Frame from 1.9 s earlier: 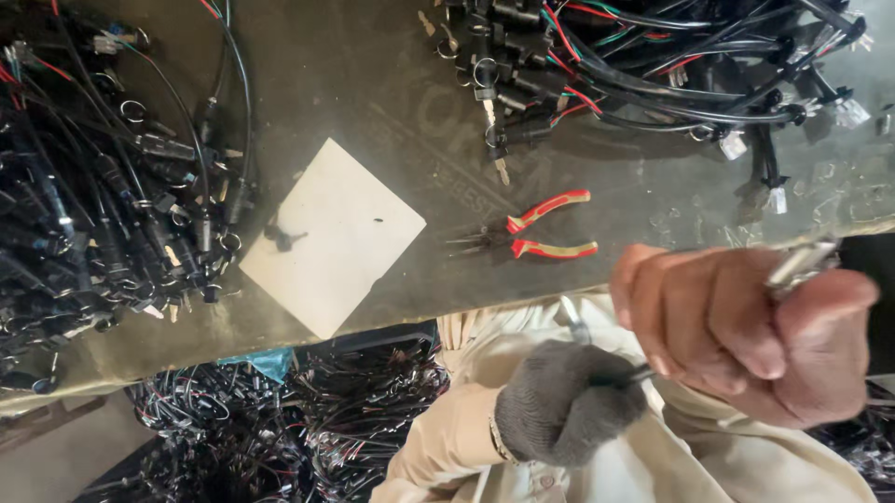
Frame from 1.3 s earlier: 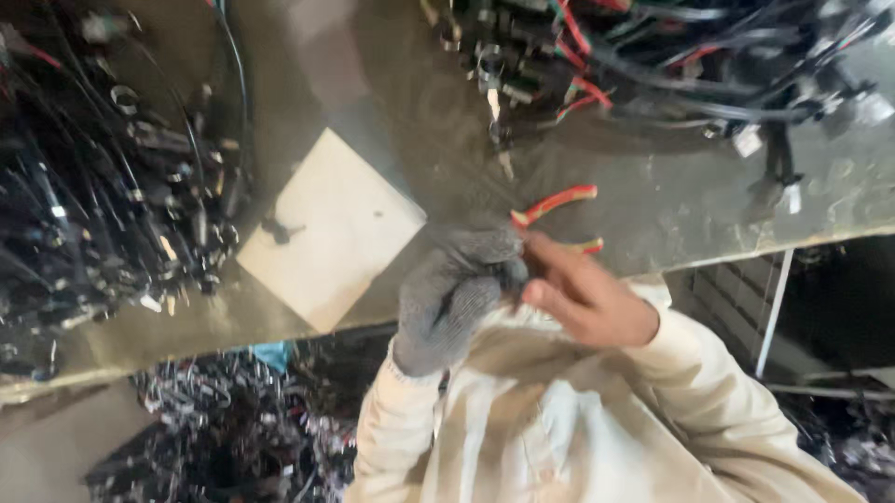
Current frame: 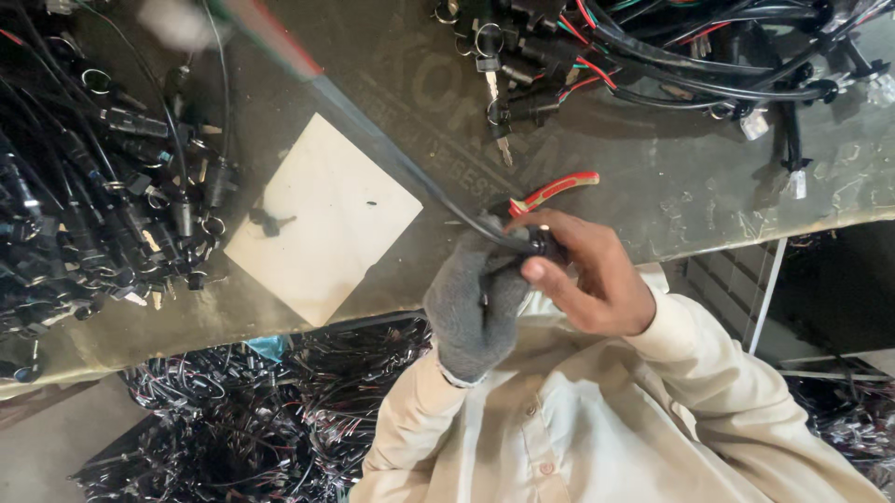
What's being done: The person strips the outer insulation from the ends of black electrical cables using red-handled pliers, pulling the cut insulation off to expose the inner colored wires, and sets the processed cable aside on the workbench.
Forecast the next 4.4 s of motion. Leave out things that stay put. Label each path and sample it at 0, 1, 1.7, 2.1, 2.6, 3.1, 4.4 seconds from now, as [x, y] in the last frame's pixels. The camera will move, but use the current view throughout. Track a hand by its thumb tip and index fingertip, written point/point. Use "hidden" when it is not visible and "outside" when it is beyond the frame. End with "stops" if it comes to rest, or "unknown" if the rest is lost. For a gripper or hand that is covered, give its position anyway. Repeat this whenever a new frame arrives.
red-handled pliers: [531, 204] [531, 204] [623, 202] [548, 248] [533, 250] [541, 255] [560, 270]
black cable with key switch: [454, 212] [475, 193] [558, 193] [586, 220] [528, 205] [549, 199] [605, 268]
left hand: [517, 261]/[500, 223] [513, 253]/[524, 216] [501, 287]/[517, 250] [520, 300]/[516, 241] [513, 286]/[475, 221] [482, 264]/[475, 225] [528, 326]/[540, 242]
right hand: [532, 265]/[515, 237] [540, 252]/[543, 222] [567, 233]/[552, 195] [508, 253]/[544, 230] [544, 265]/[540, 221] [543, 261]/[555, 237] [503, 251]/[533, 239]

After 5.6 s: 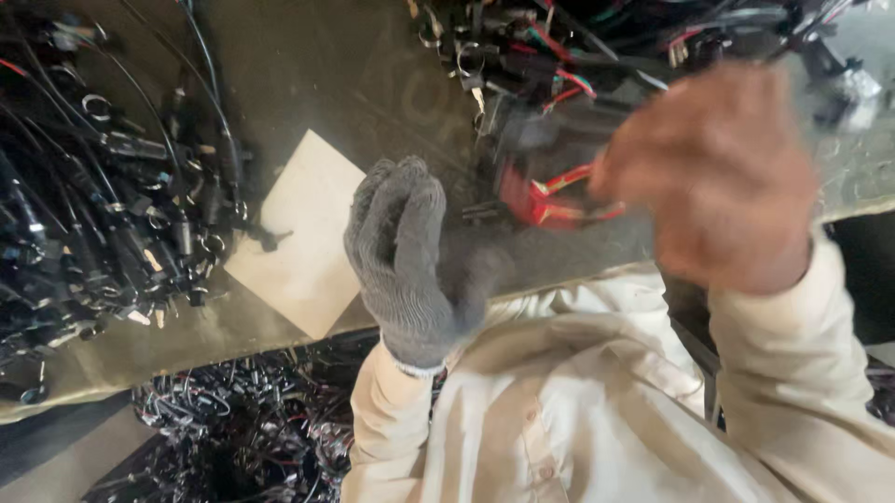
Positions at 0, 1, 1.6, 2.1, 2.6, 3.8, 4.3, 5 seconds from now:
black cable with key switch: [594, 196] [548, 345] [502, 322] [632, 355] [421, 250] [452, 227] [468, 331] [426, 198]
left hand: [478, 236]/[423, 189] [469, 282]/[479, 256] [465, 356]/[488, 318] [597, 371]/[597, 355] [492, 261]/[478, 234] [504, 260]/[474, 228] [538, 366]/[544, 326] [462, 264]/[468, 234]
right hand: [620, 186]/[612, 177] [523, 363]/[514, 338] [544, 349]/[537, 291] [859, 356]/[772, 372] [510, 280]/[495, 245] [523, 263]/[507, 254] [541, 337]/[501, 319] [523, 252]/[549, 177]

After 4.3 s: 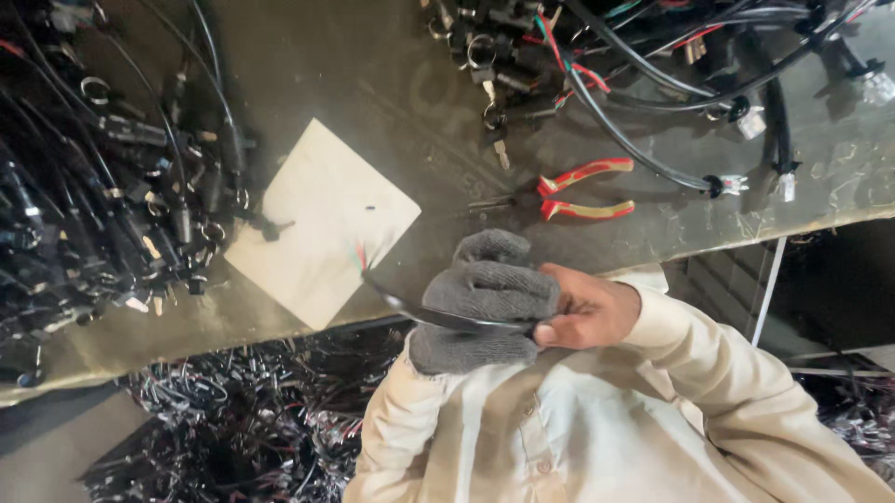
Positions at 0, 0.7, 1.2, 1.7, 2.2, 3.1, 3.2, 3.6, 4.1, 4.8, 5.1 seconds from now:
red-handled pliers: [550, 197] [544, 197] [547, 246] [538, 250] [535, 259] [555, 271] [554, 272] [527, 216] [540, 217] stops
black cable with key switch: [468, 324] [429, 191] [521, 205] [525, 206] [505, 215] [565, 240] [562, 240] [207, 188] [164, 147] stops
black cable with key switch: [607, 123] [607, 123] [607, 123] [607, 123] [607, 123] [607, 123] [607, 123] [610, 120] [626, 229] [525, 338] [474, 328]
left hand: [538, 360]/[545, 321] [464, 257]/[471, 227] [502, 291]/[512, 252] [525, 311]/[502, 241] [509, 289]/[459, 235] [517, 347]/[509, 258] [504, 330]/[506, 253] [256, 239]/[181, 208] [523, 270]/[503, 212] [473, 269]/[467, 271] [394, 301]/[439, 284]
right hand: [541, 331]/[501, 312] [525, 246]/[554, 172] [537, 264]/[533, 226] [531, 265]/[535, 226] [536, 263]/[540, 241] [534, 280]/[535, 246] [524, 277]/[534, 248] [516, 207]/[558, 141] [605, 240]/[614, 236] [523, 355]/[510, 312] [504, 334]/[513, 319]

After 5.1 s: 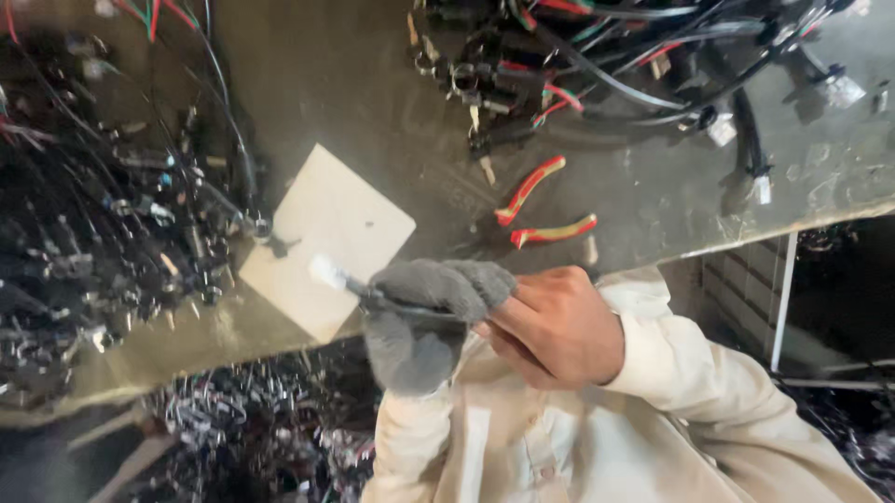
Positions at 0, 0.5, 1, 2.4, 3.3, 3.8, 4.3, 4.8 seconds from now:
red-handled pliers: [520, 225] [520, 225] [520, 225] [520, 225] [520, 225] [520, 225] [519, 225] [549, 251]
black cable with key switch: [454, 320] [496, 306] [637, 354] [441, 283] [434, 290] [419, 257] [424, 177] [529, 205]
left hand: [386, 300]/[429, 285] [489, 320]/[516, 290] [635, 398]/[631, 381] [520, 280]/[491, 260] [511, 293]/[514, 248] [510, 296]/[510, 289] [466, 266]/[477, 241] [508, 311]/[508, 272]
right hand: [494, 333]/[501, 318] [504, 320]/[502, 311] [742, 304]/[673, 350] [531, 273]/[513, 239] [528, 292]/[511, 286] [519, 304]/[498, 270] [533, 263]/[526, 196] [539, 266]/[530, 234]

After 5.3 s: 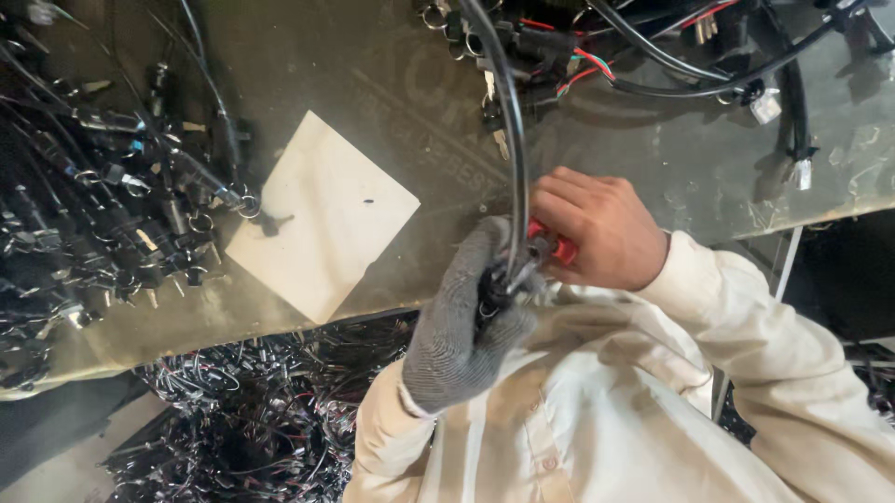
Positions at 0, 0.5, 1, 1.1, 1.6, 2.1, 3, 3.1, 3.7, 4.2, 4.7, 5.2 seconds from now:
red-handled pliers: [545, 243] [534, 255] [532, 263] [532, 261] [549, 258] [540, 190] stops
black cable with key switch: [519, 189] [521, 199] [537, 184] [532, 186] [525, 200] [171, 119] stops
black cable with key switch: [625, 87] [625, 87] [625, 87] [625, 87] [625, 87] [628, 70] [557, 268] [490, 289] [486, 283] [622, 310] [473, 198] [418, 268]
left hand: [517, 312]/[499, 247] [514, 289]/[469, 234] [480, 274]/[460, 228] [507, 275]/[455, 222] [508, 314]/[498, 243] [346, 211]/[265, 169] [551, 289]/[537, 243] [549, 301]/[542, 256] [553, 338]/[535, 290] [607, 320]/[575, 268] [481, 251]/[510, 224] [499, 262]/[464, 231]
right hand: [543, 263]/[537, 226] [535, 265]/[545, 233] [521, 290]/[532, 250] [531, 268]/[540, 245] [527, 264]/[527, 230] [605, 91]/[628, 60] [555, 295]/[545, 311] [542, 347]/[503, 361] [536, 278]/[552, 203] outside/[824, 365] [568, 236]/[508, 184] [533, 267]/[512, 218]

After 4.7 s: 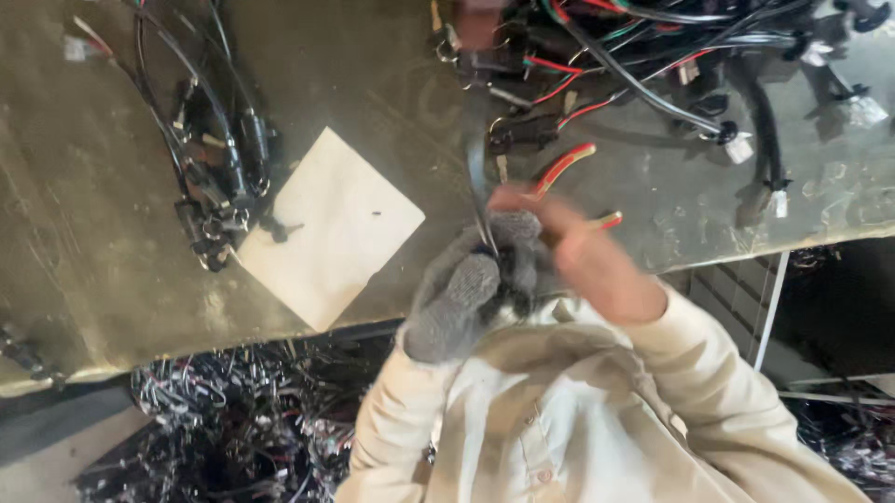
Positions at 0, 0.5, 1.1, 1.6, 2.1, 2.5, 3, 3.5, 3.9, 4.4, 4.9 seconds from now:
red-handled pliers: [551, 190] [551, 190] [551, 190] [551, 190] [551, 190] [551, 190] [560, 254] [543, 257] [529, 266] [533, 277] [541, 271]
black cable with key switch: [482, 217] [427, 281] [436, 248] [449, 234] [466, 218] [426, 188] [549, 240] [524, 244] [513, 227] [527, 223] [578, 256]
left hand: [488, 266]/[514, 243] [503, 278]/[472, 248] [513, 275]/[482, 232] [528, 284]/[529, 243] [528, 288]/[536, 275] [469, 263]/[475, 230] [512, 310]/[515, 266] [516, 325]/[495, 251] [512, 296]/[460, 246] [481, 284]/[472, 256] [535, 345]/[535, 264]
right hand: [568, 253]/[513, 206] [534, 284]/[517, 238] [535, 280]/[520, 243] [530, 286]/[517, 286] [534, 302]/[507, 261] [525, 275]/[536, 192] [535, 270]/[526, 233] [519, 274]/[534, 234] [532, 279]/[537, 248] [530, 290]/[546, 267] [502, 284]/[524, 256]

